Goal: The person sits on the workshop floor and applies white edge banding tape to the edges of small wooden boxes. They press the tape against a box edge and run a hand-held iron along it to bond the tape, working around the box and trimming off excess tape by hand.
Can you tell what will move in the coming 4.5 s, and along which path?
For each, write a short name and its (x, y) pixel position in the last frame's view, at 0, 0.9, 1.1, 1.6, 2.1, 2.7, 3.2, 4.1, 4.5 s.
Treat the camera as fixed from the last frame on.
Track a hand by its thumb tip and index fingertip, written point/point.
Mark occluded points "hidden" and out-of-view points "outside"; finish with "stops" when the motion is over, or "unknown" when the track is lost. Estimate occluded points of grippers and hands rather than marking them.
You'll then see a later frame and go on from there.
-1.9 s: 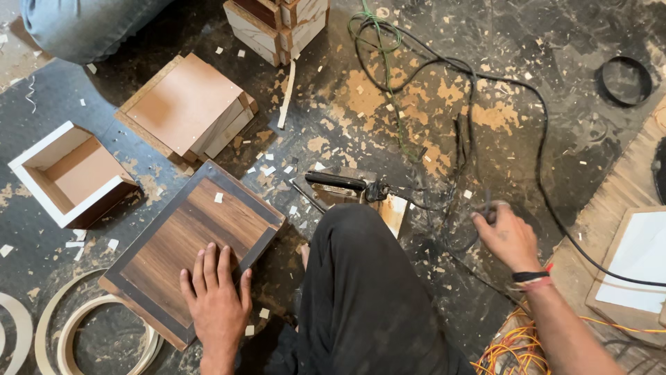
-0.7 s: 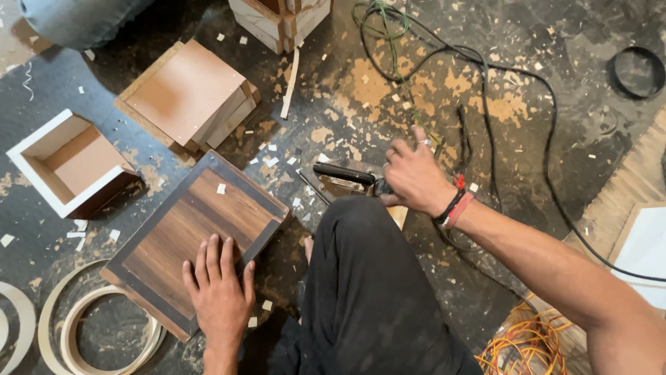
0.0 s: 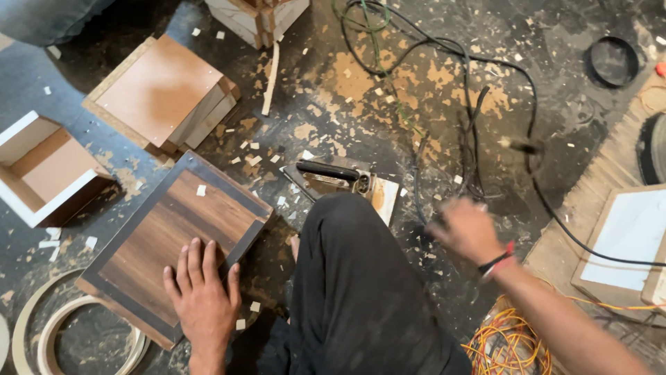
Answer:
black power cord: (468, 146) (531, 197) (536, 193) (508, 182) (494, 162) (491, 158) (483, 147) (390, 93) (345, 67)
left hand: (235, 264)/(210, 243) (232, 265)/(208, 243) (231, 265)/(207, 244) (233, 267)/(208, 245) (235, 266)/(209, 243) (237, 265)/(210, 242) (236, 263)/(210, 241) (150, 302)/(143, 295) (122, 315)/(119, 309)
right hand: (433, 231)/(441, 208) (600, 187)/(600, 193) (605, 186)/(620, 199) (533, 178)/(546, 183) (531, 141)/(559, 137) (380, 196)/(390, 173) (382, 193)/(384, 167) (245, 271)/(204, 251) (197, 269)/(173, 250)

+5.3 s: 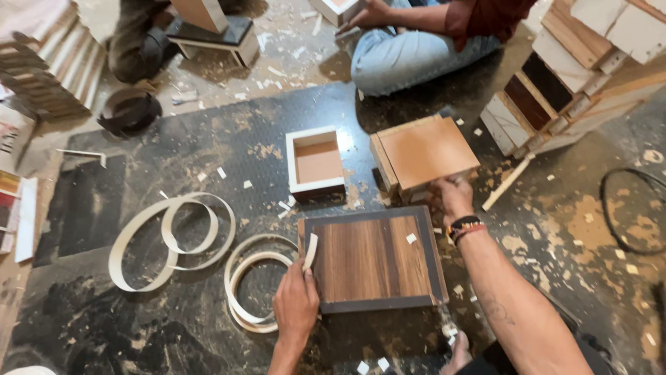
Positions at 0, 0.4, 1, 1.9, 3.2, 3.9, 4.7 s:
small three-sided wooden box: (429, 152) (428, 154) (458, 189) (447, 190) (368, 251) (363, 244) (361, 245)
left hand: (307, 271)/(303, 262) (311, 274)/(308, 266) (312, 272)/(308, 264) (311, 264)/(307, 259) (367, 286)/(365, 265) (366, 277)/(363, 263) (366, 276)/(364, 263)
right hand: (428, 167)/(434, 167) (427, 171)/(426, 183) (448, 176)/(435, 178) (463, 192)/(477, 163) (404, 273)/(399, 261) (415, 261)/(410, 244) (519, 261)/(522, 261)

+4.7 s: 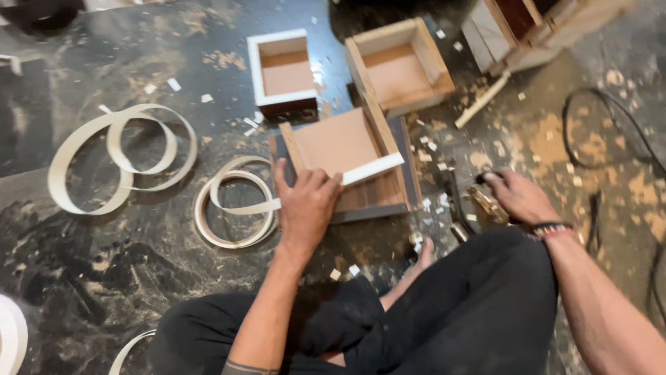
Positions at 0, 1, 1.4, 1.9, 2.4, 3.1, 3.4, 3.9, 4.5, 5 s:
metal clothes iron with black handle: (484, 203) (359, 177) (302, 210) (286, 223) (287, 220) (298, 214) (305, 210) (321, 205) (401, 176) (323, 204)
small three-sided wooden box: (338, 146) (318, 152) (298, 156) (298, 156) (298, 156) (298, 156) (298, 156) (298, 156) (328, 157) (319, 147)
left hand: (341, 187)/(338, 175) (338, 187)/(340, 175) (305, 188)/(298, 181) (304, 191)/(301, 194) (305, 189)/(299, 182) (303, 189)/(297, 176) (298, 200)/(294, 192) (282, 203)/(270, 184) (313, 199)/(310, 193) (264, 192)/(264, 178)
right hand: (484, 175)/(486, 176) (374, 122)/(394, 119) (323, 146)/(346, 137) (310, 144)/(337, 141) (307, 143)/(323, 135) (306, 145)/(332, 139) (305, 144)/(331, 137) (309, 145)/(336, 137) (394, 113)/(415, 110) (301, 151)/(327, 145)

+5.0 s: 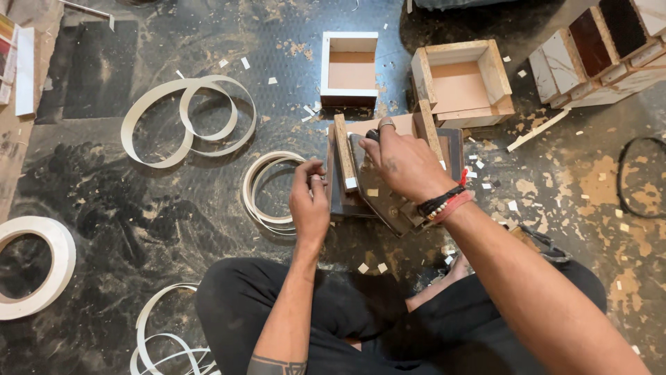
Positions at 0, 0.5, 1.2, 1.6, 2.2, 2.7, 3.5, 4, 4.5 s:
metal clothes iron with black handle: (389, 187) (445, 176) outside (550, 245) (548, 240) stops
small three-sided wooden box: (380, 141) (379, 146) (389, 144) (386, 148) (393, 154) (392, 160) (403, 161) (403, 157) (401, 162)
left hand: (315, 175)/(318, 162) (354, 189)/(350, 180) (376, 190)/(374, 166) (377, 185)/(375, 168) (387, 196)/(391, 174) (373, 156)/(369, 126) (395, 160)/(387, 133) (366, 159)/(366, 130) (360, 160)/(366, 143)
right hand: (364, 141)/(386, 140) (434, 127)/(454, 128) (634, 272)/(663, 282) (544, 229)/(555, 235) (419, 158)/(419, 154) (400, 151)/(412, 129) (423, 136)/(441, 111) (366, 156)/(376, 121) (479, 131)/(466, 124)

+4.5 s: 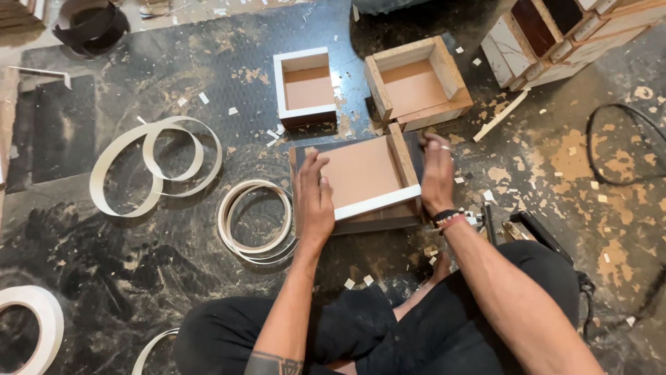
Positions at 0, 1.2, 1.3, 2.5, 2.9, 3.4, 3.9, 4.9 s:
metal clothes iron with black handle: (523, 229) (523, 229) (523, 229) (523, 229) (523, 229) (523, 229) (516, 229) (418, 183)
small three-sided wooden box: (364, 175) (363, 153) (362, 154) (357, 150) stops
left hand: (324, 179)/(327, 161) (284, 247)/(282, 237) (289, 253)/(286, 242) (367, 201)/(369, 183) (362, 202)/(362, 185) (368, 197)/(370, 182) stops
right hand: (434, 132)/(423, 126) (400, 179)/(407, 162) (399, 178)/(406, 161) (392, 193)/(388, 179) (394, 192)/(389, 180) (413, 179)/(411, 156) (518, 218)/(526, 232) (402, 138)/(428, 139)

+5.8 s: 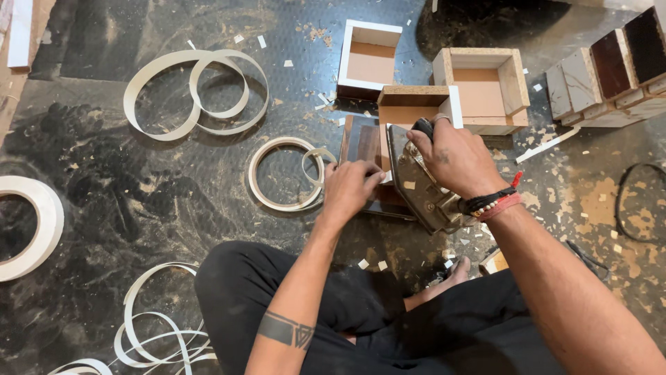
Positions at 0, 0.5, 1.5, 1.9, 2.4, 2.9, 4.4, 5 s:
metal clothes iron with black handle: (425, 179) (423, 180) (426, 183) (436, 182) (477, 183) (424, 188) (593, 312) (536, 241)
small three-sided wooden box: (414, 117) (414, 117) (414, 117) (414, 117) (413, 137) (418, 118) (411, 138) (405, 134)
left hand: (381, 175)/(378, 175) (376, 169)/(376, 168) (352, 178)/(355, 168) (358, 177)/(362, 165) (391, 181)/(391, 168) (343, 150)/(348, 143) (394, 178)/(397, 166) (378, 183)/(377, 170)
right hand: (412, 133)/(439, 140) (410, 133)/(437, 140) (404, 132)/(425, 136) (413, 134)/(432, 141) (461, 134)/(481, 141) (397, 139)/(409, 151) (599, 298)/(612, 300) (520, 227)/(523, 230)

